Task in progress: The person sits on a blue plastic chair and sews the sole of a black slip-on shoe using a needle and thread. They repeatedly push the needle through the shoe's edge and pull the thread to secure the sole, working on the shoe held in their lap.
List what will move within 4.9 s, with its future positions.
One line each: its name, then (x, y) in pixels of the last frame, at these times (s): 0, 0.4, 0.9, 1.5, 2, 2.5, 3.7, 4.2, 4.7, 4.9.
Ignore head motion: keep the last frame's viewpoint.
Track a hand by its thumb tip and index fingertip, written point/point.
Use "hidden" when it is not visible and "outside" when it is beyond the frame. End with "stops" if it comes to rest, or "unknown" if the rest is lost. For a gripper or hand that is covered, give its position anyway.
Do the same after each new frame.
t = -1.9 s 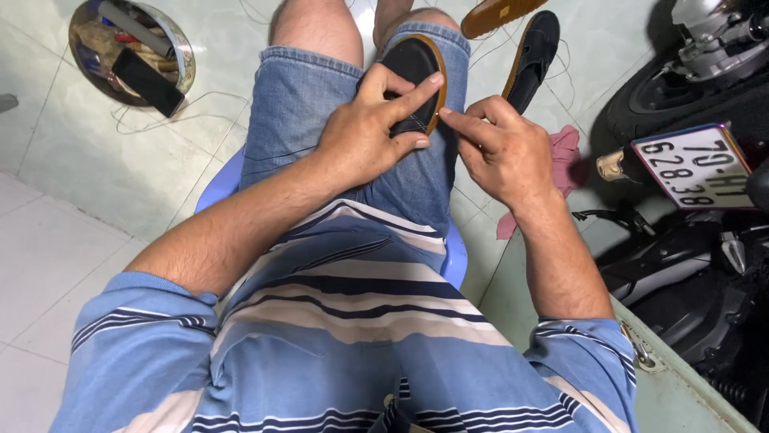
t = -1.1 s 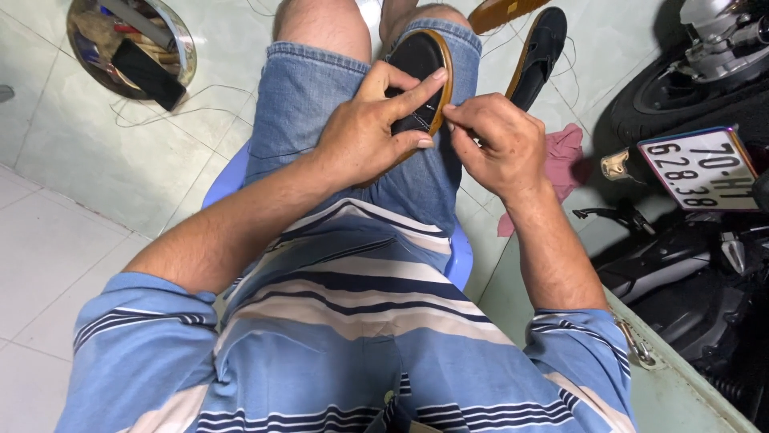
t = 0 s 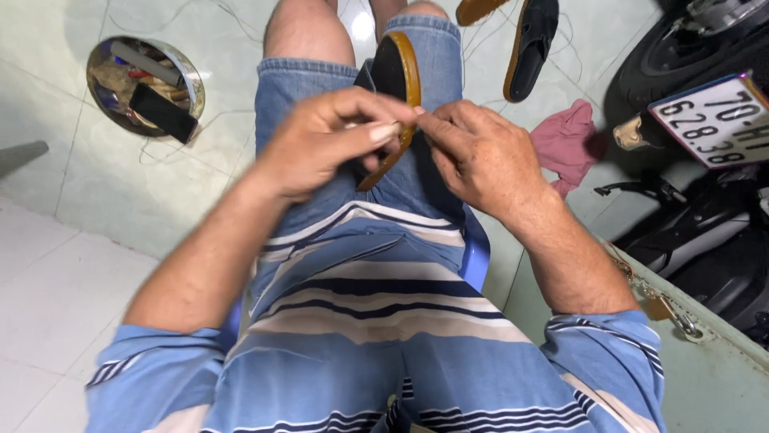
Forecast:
black sandal with tan sole: (394, 99) (395, 105) (395, 110) (381, 114) (376, 113) (376, 113) (384, 118) (384, 116) (374, 119) (374, 119)
brass-handled stitching awl needle: hidden hidden hidden (472, 123) (431, 136) hidden (457, 129) (463, 131) (580, 46) (547, 64)
dark sewing thread: (394, 123) (394, 125) (406, 123) (420, 121) (380, 136) (399, 127) (408, 132) (411, 133) (308, 111) (297, 116)
left hand: (391, 134)/(406, 123) (383, 114)/(392, 91) (407, 110)/(434, 91) (364, 153)/(359, 96) (363, 153)/(365, 96) (344, 132)/(351, 132) (375, 159)/(372, 112) (375, 134)/(380, 100) (0, 8)/(4, 7) (201, 90)/(203, 68)
right hand: (437, 141)/(416, 112) (429, 135)/(416, 113) (456, 163)/(431, 117) (433, 129)/(432, 124) (396, 130)/(393, 119) (723, 29)/outside (422, 135)/(420, 127) (427, 139)/(429, 138) (573, 70)/(572, 15) (476, 125)/(459, 94)

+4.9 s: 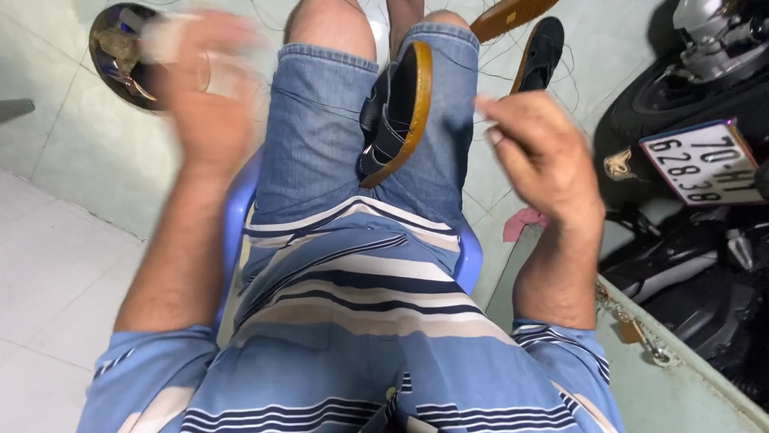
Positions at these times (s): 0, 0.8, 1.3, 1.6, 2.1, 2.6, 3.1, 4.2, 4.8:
black sandal with tan sole: (398, 114) (427, 94) (436, 90) (438, 89) (431, 86) (421, 97) (420, 107) (414, 112) (406, 113)
brass-handled stitching awl needle: (571, 83) (491, 116) (498, 116) (494, 123) (485, 117) hidden hidden (509, 143) (481, 129)
dark sewing thread: (318, 103) (307, 96) (307, 96) (307, 96) (307, 96) (407, 111) (411, 119) (461, 125) (436, 118)
left hand: (231, 62)/(238, 39) (438, 136)/(441, 69) (444, 137)/(452, 68) (455, 134)/(457, 62) (444, 131)/(448, 57) (429, 141)/(425, 118) (388, 144)/(396, 141) (418, 102)/(456, 79) (383, 135)/(396, 68)
right hand: (495, 133)/(483, 101) (488, 122)/(454, 109) (487, 128)/(465, 108) (486, 116)/(466, 103) (464, 102)/(457, 99) (461, 128)/(453, 106) (463, 131)/(451, 116) (491, 158)/(486, 98) (447, 130)/(452, 141)

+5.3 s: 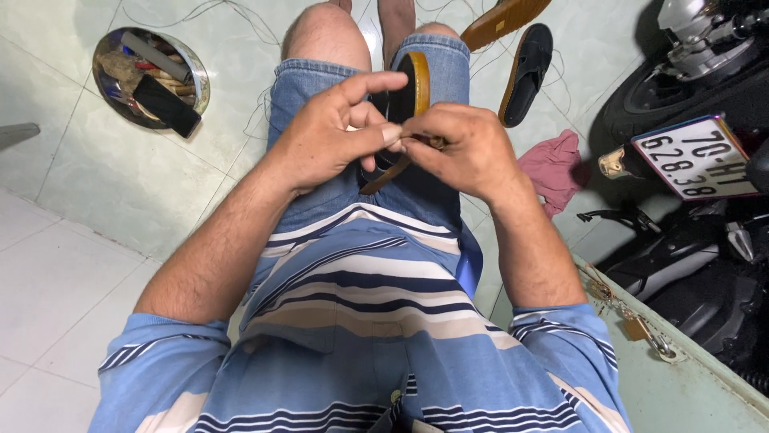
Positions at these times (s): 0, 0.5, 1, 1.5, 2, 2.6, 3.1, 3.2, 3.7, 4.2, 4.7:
black sandal with tan sole: (405, 108) (397, 123) (397, 123) (397, 123) (404, 117) (409, 109) (403, 121) (403, 121) (414, 103) (421, 95) (414, 95)
brass-handled stitching awl needle: (435, 142) (490, 132) (543, 123) (466, 126) (473, 137) (467, 148) (465, 132) (450, 137) (460, 132) (471, 125) (467, 128)
dark sewing thread: (401, 137) (450, 130) (438, 135) (423, 126) (423, 131) (428, 142) (335, 105) (334, 103) (326, 92) stops
left hand: (396, 131)/(406, 82) (363, 117)/(372, 124) (354, 149)/(363, 145) (365, 167)/(374, 172) (400, 148)/(400, 103) (417, 157)/(422, 117) (266, 75)/(268, 52) (381, 132)/(383, 104) (416, 137)/(416, 129) (439, 130)/(436, 122) (420, 132)/(420, 125)

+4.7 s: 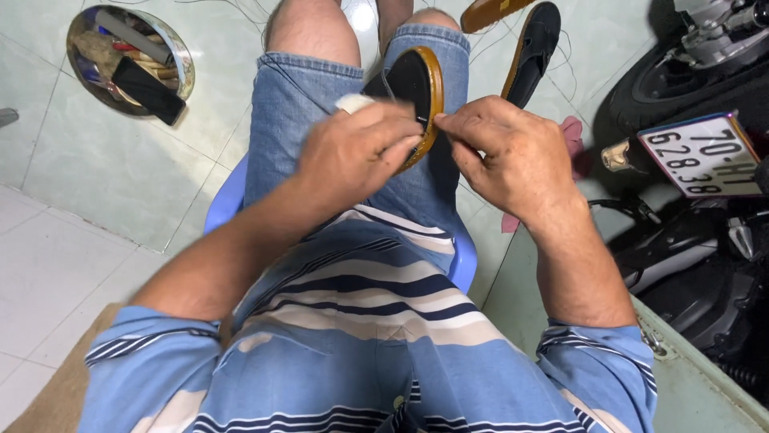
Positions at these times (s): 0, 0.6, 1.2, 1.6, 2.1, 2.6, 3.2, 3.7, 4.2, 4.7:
black sandal with tan sole: (406, 99) (412, 126) (409, 126) (401, 123) (400, 113) (392, 126) (389, 129) (389, 129) (389, 129) (397, 128)
brass-handled stitching awl needle: (463, 136) (467, 152) (517, 157) (465, 151) (471, 146) (456, 155) (573, 114) (661, 83) (474, 128) (476, 122)
dark sewing thread: (306, 94) (413, 123) (466, 136) (427, 147) (429, 134) (391, 141) (451, 114) (457, 137) (421, 145) (389, 104)
left hand: (412, 139)/(412, 130) (401, 124)/(413, 101) (415, 114)/(448, 94) (398, 149)/(426, 104) (411, 134)/(428, 115) (376, 149)/(396, 91) (376, 114)/(380, 114) (359, 155)/(363, 157) (310, 213)/(334, 208) (394, 133)/(407, 112)
right hand: (456, 134)/(439, 122) (452, 152)/(439, 128) (485, 164)/(487, 98) (421, 175)/(431, 143) (432, 161)/(446, 121) (417, 156)/(406, 142) (678, 76)/(682, 79) (644, 57)/(680, 21) (432, 131)/(436, 127) (429, 135)/(433, 128)

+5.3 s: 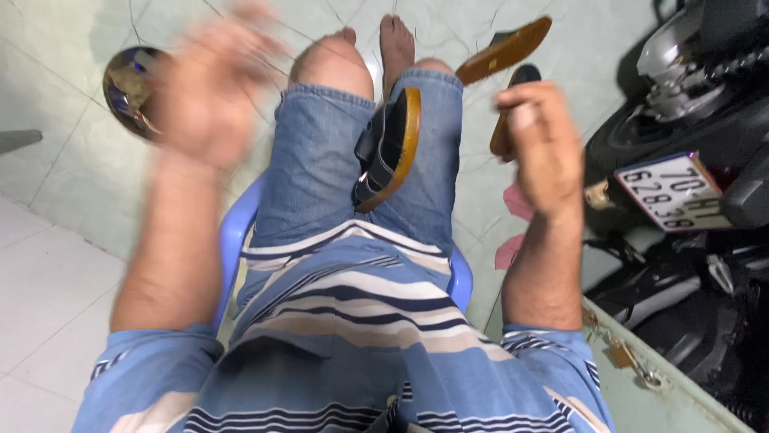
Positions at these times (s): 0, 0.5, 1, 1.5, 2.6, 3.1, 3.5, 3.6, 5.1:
black sandal with tan sole: (389, 147) (389, 147) (400, 131) (407, 127) (410, 145) (414, 152) (401, 148) (401, 149) (392, 152)
brass-handled stitching awl needle: (457, 147) (445, 149) (449, 149) (466, 149) (458, 152) (505, 143) (466, 152) (470, 149) hidden
dark sewing thread: (330, 108) (392, 146) (295, 135) (295, 135) (416, 138) (469, 138) (427, 145) (429, 144) (431, 152)
left hand: (252, 75)/(259, 70) (360, 139)/(375, 123) (406, 158)/(407, 151) (434, 152)/(437, 146) (409, 133)/(414, 117) (426, 132)/(450, 115) (394, 155)/(422, 111) (392, 161)/(419, 109) (366, 162)/(372, 157)
right hand: (517, 118)/(497, 105) (447, 166)/(435, 144) (449, 156)/(426, 138) (462, 145)/(449, 139) (447, 156)/(439, 139) (526, 160)/(501, 131) (435, 153)/(439, 146) (435, 154)/(435, 148) (706, 68)/(701, 43)

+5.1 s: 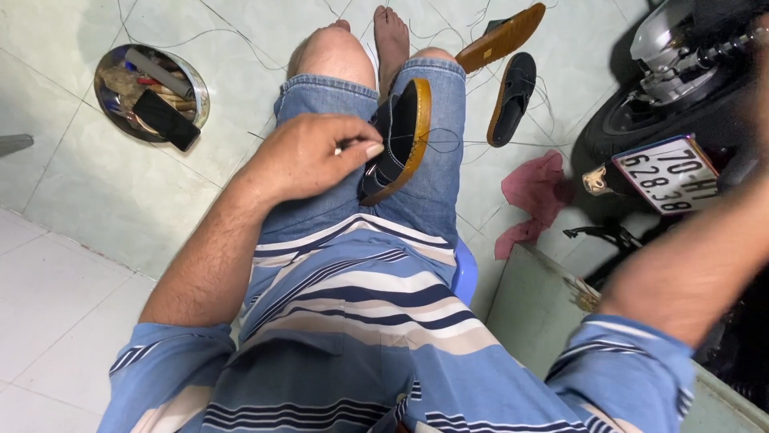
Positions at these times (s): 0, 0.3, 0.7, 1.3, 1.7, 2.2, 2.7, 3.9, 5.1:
black sandal with tan sole: (399, 140) (399, 140) (399, 140) (404, 138) (412, 151) (412, 151) (412, 151) (436, 169) (442, 203)
brass-handled stitching awl needle: hidden (470, 142) (480, 132) (481, 133) (493, 115) (478, 102) (467, 88) (464, 162) (584, 159)
dark sewing thread: (440, 140) (431, 133) (436, 130) (400, 118) (454, 122) (445, 99) (434, 98) hidden (485, 164)
left hand: (376, 150)/(380, 146) (365, 148)/(373, 150) (371, 148)/(386, 121) (397, 131)/(410, 123) (260, 12)/(265, 29) (322, 60)/(309, 32) (323, 55)/(319, 50) (444, 189)/(451, 134) (385, 97)/(400, 95)
right hand: (710, 49)/(705, 25) (441, 147)/(442, 129) (447, 135)/(445, 128) (444, 142)/(442, 136) (474, 104)/(469, 119) (456, 93)/(456, 110) (442, 83)/(442, 99) (445, 167)/(438, 138) (554, 160)/(542, 135)

